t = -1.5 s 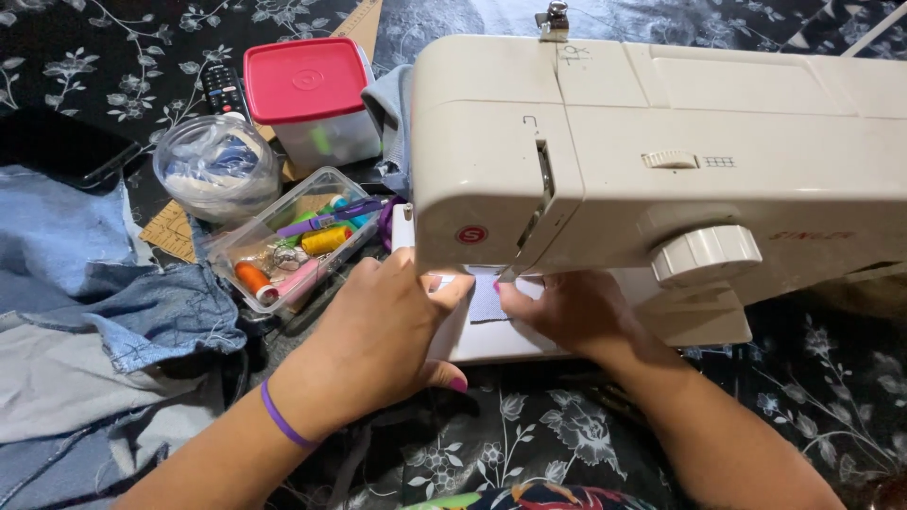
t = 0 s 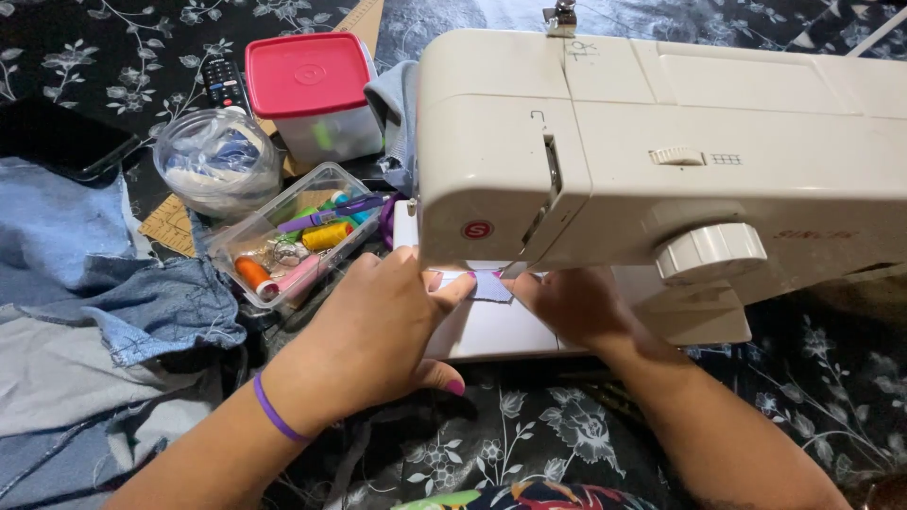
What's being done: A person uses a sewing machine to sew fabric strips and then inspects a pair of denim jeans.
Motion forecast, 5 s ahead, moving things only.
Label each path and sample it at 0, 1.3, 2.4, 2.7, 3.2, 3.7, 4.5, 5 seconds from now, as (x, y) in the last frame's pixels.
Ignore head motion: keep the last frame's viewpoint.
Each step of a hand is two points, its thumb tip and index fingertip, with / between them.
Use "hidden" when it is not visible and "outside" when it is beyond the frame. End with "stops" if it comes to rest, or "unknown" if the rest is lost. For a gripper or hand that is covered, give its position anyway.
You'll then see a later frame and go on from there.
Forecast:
left hand: (460, 394)/(448, 297) (464, 396)/(451, 301) (461, 312)/(488, 274) (476, 335)/(487, 267) (476, 328)/(487, 270) (463, 328)/(482, 271) (452, 338)/(461, 273) (447, 337)/(461, 274)
right hand: (509, 275)/(521, 241) (474, 345)/(498, 282) (529, 307)/(530, 258) (540, 225)/(540, 217) (534, 297)/(538, 295) (478, 385)/(508, 281) (473, 390)/(508, 283) (474, 393)/(504, 281)

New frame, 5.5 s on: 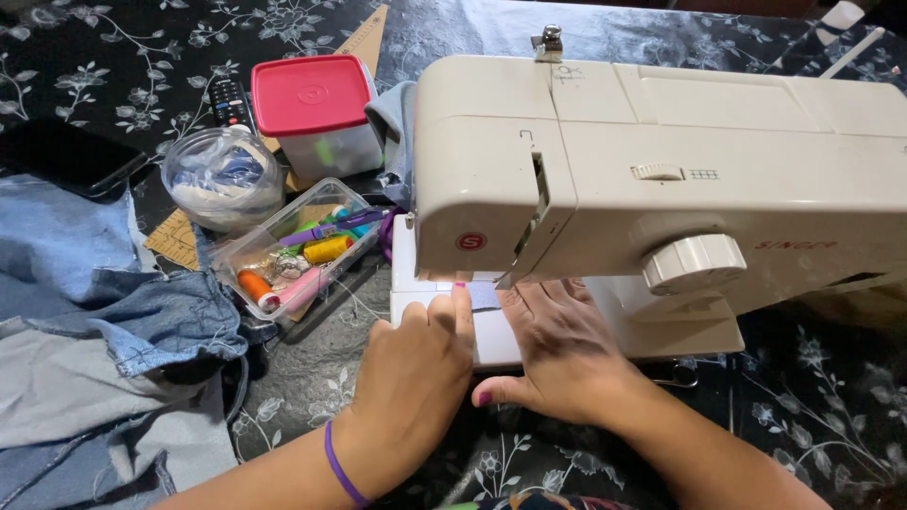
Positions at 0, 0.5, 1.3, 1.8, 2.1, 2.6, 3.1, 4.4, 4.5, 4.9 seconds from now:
left hand: (447, 346)/(458, 285) (453, 349)/(460, 280) (451, 350)/(467, 295) (441, 345)/(465, 294) (466, 398)/(461, 287) (459, 314)/(440, 298) (472, 302)/(440, 303) (464, 285)/(438, 286) stops
right hand: (472, 402)/(506, 292) (471, 400)/(502, 293) (473, 392)/(503, 292) (531, 277)/(534, 255) (535, 279)/(543, 245) (496, 300)/(508, 264) (492, 285)/(518, 284) (481, 292)/(523, 275) (474, 283)/(522, 272) (515, 302)/(518, 277)

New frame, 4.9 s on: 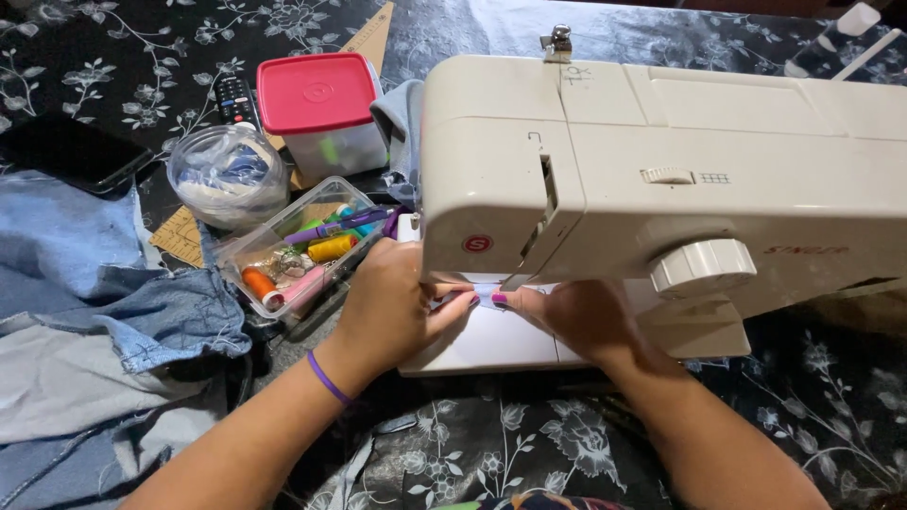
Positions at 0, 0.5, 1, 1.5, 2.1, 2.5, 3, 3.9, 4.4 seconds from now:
left hand: (469, 290)/(441, 290) (470, 285)/(449, 289) (465, 278)/(437, 284) (465, 283)/(439, 289) (473, 281)/(439, 291) (474, 280)/(442, 290) (468, 280)/(440, 293) (463, 283)/(433, 278) (455, 280)/(431, 254)
right hand: (520, 301)/(524, 276) (506, 299)/(538, 305) (532, 288)/(541, 306) (528, 288)/(533, 286) (521, 305)/(526, 298) (523, 303)/(527, 295) (523, 302)/(539, 290) (535, 293)/(541, 302) (534, 282)/(543, 299)

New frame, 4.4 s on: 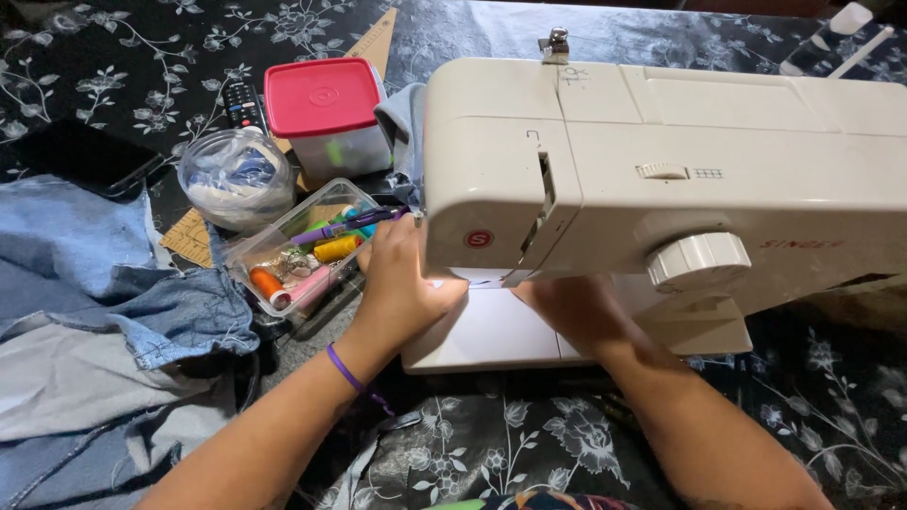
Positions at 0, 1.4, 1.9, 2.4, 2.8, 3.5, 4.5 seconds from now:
right hand: (537, 282)/(546, 299) (529, 296)/(561, 314) (519, 288)/(545, 302) (528, 279)/(548, 292) (530, 282)/(546, 294) (524, 272)/(539, 283) (532, 266)/(550, 283)

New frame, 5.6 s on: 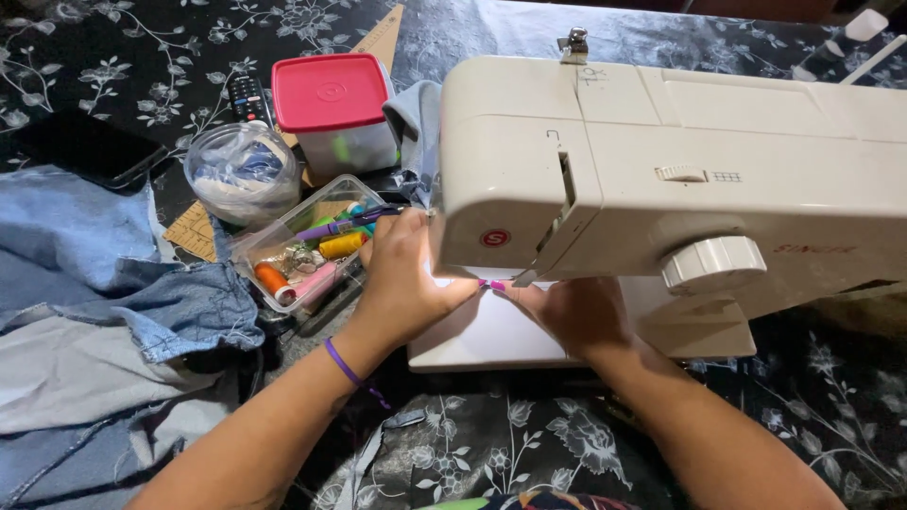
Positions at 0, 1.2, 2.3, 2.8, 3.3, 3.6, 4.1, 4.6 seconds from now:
left hand: (466, 283)/(441, 247) (450, 280)/(441, 245) (444, 282)/(438, 251) (450, 282)/(435, 258) (467, 288)/(452, 251) (469, 284)/(455, 248) (479, 288)/(452, 241) (468, 280)/(448, 248)
right hand: (515, 270)/(540, 275) (514, 294)/(533, 309) (513, 294)/(530, 307) (551, 269)/(556, 285) (556, 260)/(563, 272) (560, 274)/(567, 284) (545, 286)/(551, 292) (539, 286)/(543, 293)

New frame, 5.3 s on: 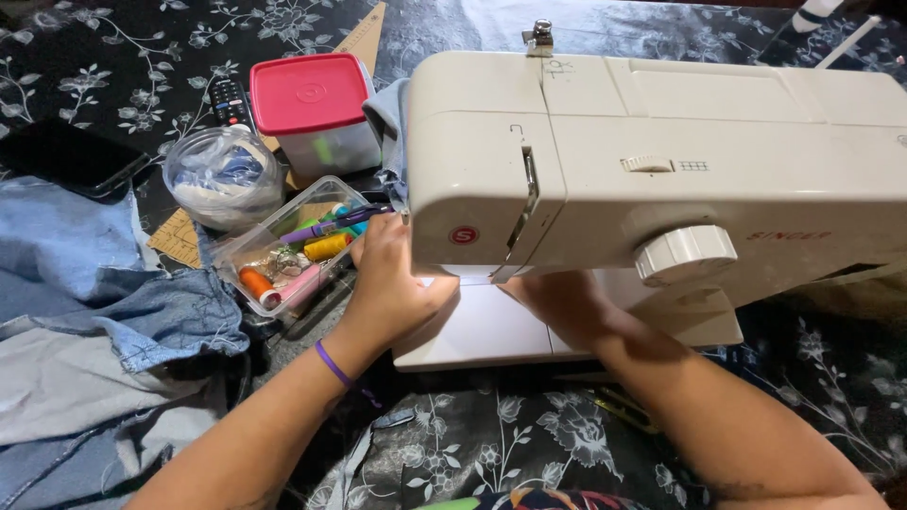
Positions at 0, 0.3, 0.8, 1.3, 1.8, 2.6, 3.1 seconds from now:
left hand: (453, 275)/(432, 248) (450, 275)/(429, 245) (455, 290)/(436, 285) (450, 286)/(466, 277) (440, 286)/(455, 273) (435, 295)/(448, 274) (438, 298)/(422, 295)
right hand: (512, 276)/(536, 294) (520, 266)/(532, 281) (529, 279)/(537, 288) (532, 277)/(543, 285) (545, 285)/(557, 294) (514, 279)/(538, 302) (510, 286)/(531, 305)

